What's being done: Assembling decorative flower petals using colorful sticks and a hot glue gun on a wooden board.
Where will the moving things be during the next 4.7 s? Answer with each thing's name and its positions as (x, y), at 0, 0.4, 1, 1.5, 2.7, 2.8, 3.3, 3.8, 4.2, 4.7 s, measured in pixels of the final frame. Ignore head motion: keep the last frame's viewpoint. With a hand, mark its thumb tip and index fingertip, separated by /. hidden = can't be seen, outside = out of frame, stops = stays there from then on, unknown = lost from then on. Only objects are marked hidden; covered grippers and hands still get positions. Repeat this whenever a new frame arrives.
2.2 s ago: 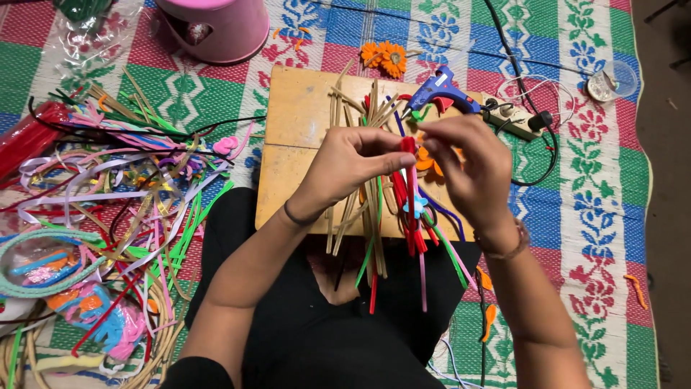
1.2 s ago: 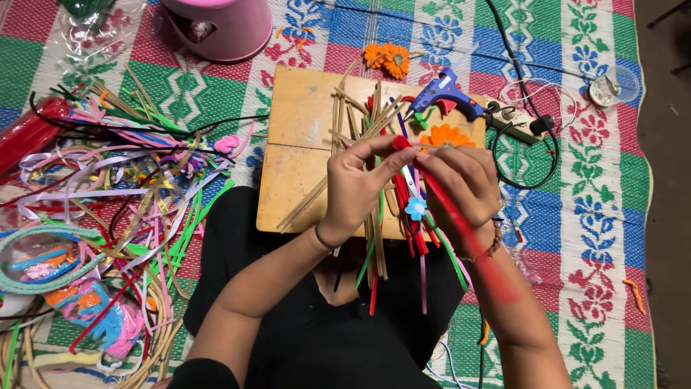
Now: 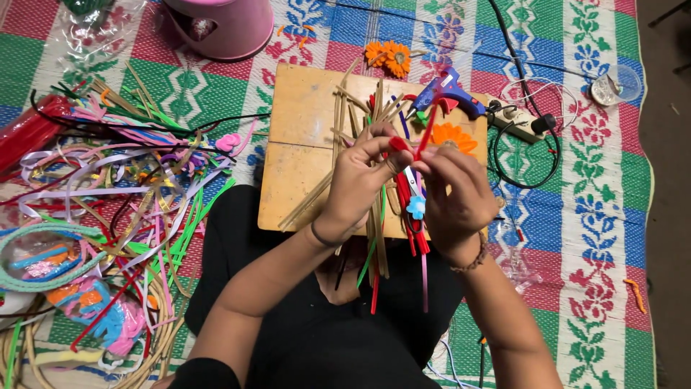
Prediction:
red pipe cleaner: (417, 155) (409, 151) (411, 166) (403, 160) (414, 156) (413, 152) (418, 142) stops
left hand: (416, 152)/(419, 149) (411, 153)/(412, 147) (413, 159)/(411, 150) (411, 146)/(406, 140) (406, 155)/(403, 148) (404, 153)/(400, 145) (410, 146)/(408, 137) (412, 152)/(404, 134) stops
right hand: (413, 155)/(423, 151) (417, 150)/(413, 145) (417, 165)/(409, 168) (404, 151)/(413, 143) (405, 161)/(408, 160) (406, 158)/(409, 157) (415, 146)/(420, 141) (422, 138)/(430, 125) stops

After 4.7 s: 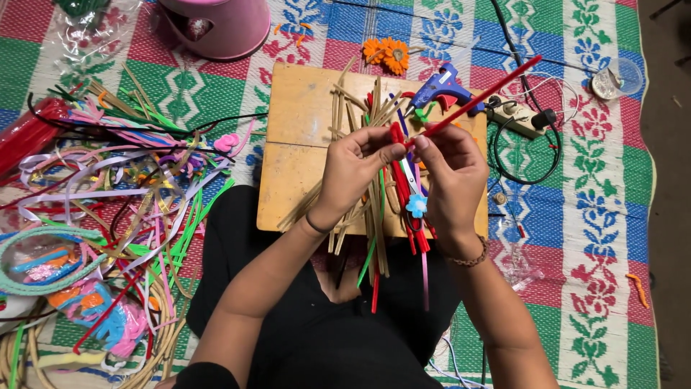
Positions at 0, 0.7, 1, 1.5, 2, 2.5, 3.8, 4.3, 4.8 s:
red pipe cleaner: (419, 137) (410, 148) (407, 152) (396, 146) (393, 146) (406, 154) (400, 142) (395, 145) (395, 144)
left hand: (406, 149)/(399, 131) (393, 135)/(396, 124) (396, 138)/(404, 133) (404, 152)/(407, 140) (405, 150)/(409, 143) (405, 153)/(405, 140) (396, 147)/(400, 139) (408, 153)/(404, 139) (399, 147)/(401, 136)
right hand: (417, 137)/(429, 123) (416, 140)/(419, 123) (404, 142)/(406, 125) (398, 148)/(403, 136) (398, 151)/(405, 140) (415, 142)/(417, 132) stops

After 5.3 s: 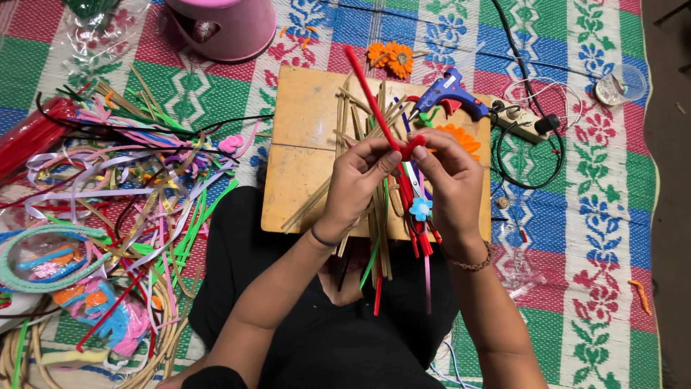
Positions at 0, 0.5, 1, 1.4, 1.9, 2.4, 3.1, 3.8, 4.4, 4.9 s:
red pipe cleaner: (397, 148) (396, 149) (395, 149) (392, 146) (401, 154) (412, 152) (415, 154) (409, 150) (416, 151) (417, 148)
left hand: (400, 152)/(401, 142) (399, 152)/(398, 144) (400, 155)/(405, 144) (402, 153)/(401, 144) (397, 158)/(402, 139) (404, 157)/(405, 143) (413, 165)/(409, 150) (407, 156)/(404, 147) stops
right hand: (415, 148)/(414, 135) (412, 150)/(411, 138) (412, 149)/(410, 138) (404, 156)/(410, 131) (395, 150)/(397, 141) (406, 157)/(404, 156) (406, 157)/(404, 154) (414, 154)/(414, 150) (433, 142)/(447, 121) (438, 136)/(456, 117)

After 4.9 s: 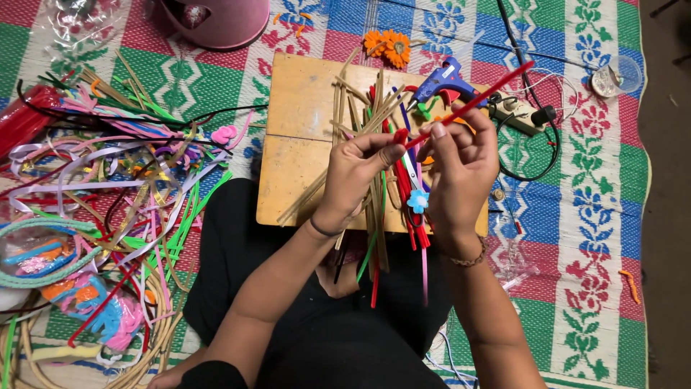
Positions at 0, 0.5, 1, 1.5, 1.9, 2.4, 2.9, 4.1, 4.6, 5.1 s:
left hand: (406, 147)/(403, 140) (403, 147)/(403, 142) (394, 134)/(398, 129) (398, 140)/(402, 134) (399, 143)/(404, 141) (406, 150)/(409, 140) (406, 147)/(410, 140) (406, 137)/(406, 121) (406, 138)/(406, 119) (400, 137)/(397, 119)
right hand: (440, 128)/(459, 107) (447, 119)/(464, 103) (473, 108)/(490, 92) (448, 114)/(460, 98) (407, 134)/(407, 122) (408, 126)/(418, 102) (410, 123)/(423, 102) (423, 126)/(427, 110) (436, 120)/(437, 91) (430, 124)/(414, 97)

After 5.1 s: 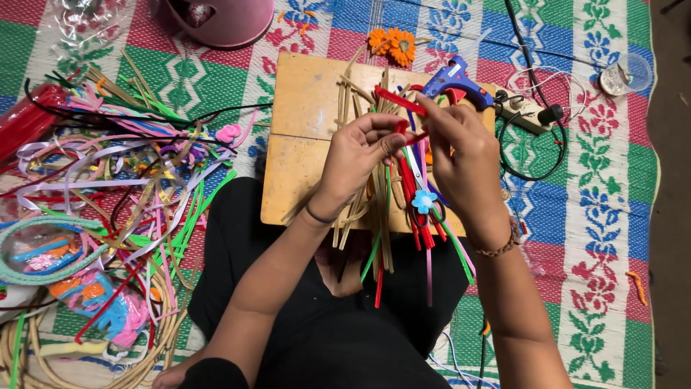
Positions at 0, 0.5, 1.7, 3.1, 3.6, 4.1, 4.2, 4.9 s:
left hand: (404, 136)/(401, 118) (400, 130)/(395, 113) (402, 123)/(406, 131) (406, 121)/(411, 115) (405, 122)/(412, 117) (404, 131)/(411, 117) (403, 132)/(411, 116) (416, 144)/(419, 122)
right hand: (434, 122)/(418, 95) (436, 122)/(406, 101) (429, 125)/(432, 108) (431, 129)/(437, 106) (434, 123)/(437, 104) (440, 120)/(440, 106) (440, 121)/(440, 106) (443, 121)/(440, 114)

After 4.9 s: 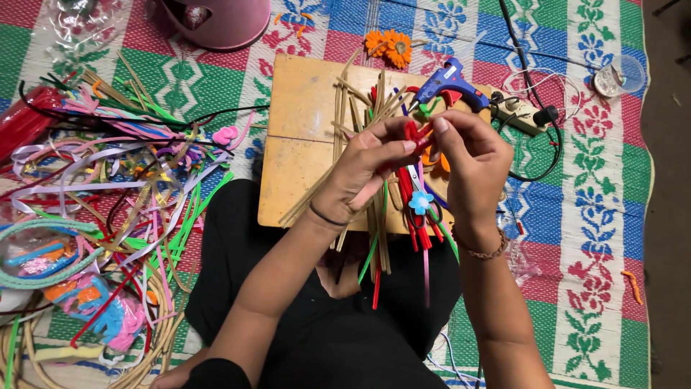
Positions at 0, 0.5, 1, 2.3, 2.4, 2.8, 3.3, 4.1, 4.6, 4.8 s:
red pipe cleaner: (418, 136) (418, 143) (417, 130) (405, 119) (403, 121) (405, 120) (402, 119) (400, 121) (402, 121) (407, 125)
left hand: (412, 144)/(415, 122) (420, 160)/(419, 134) (413, 147)/(408, 121) (407, 134)/(399, 113) (407, 135)/(399, 117) (405, 131)/(401, 114) (404, 129)/(396, 115) (402, 123)/(394, 111) (402, 127)/(396, 107) (409, 137)/(400, 115)
right hand: (439, 121)/(436, 114) (435, 123)/(434, 118) (435, 128)/(442, 104) (405, 140)/(414, 125) (405, 140)/(413, 126) (407, 140)/(416, 128) (407, 140)/(412, 131) (405, 149)/(411, 131) (437, 115)/(425, 96) (427, 111)/(422, 100)

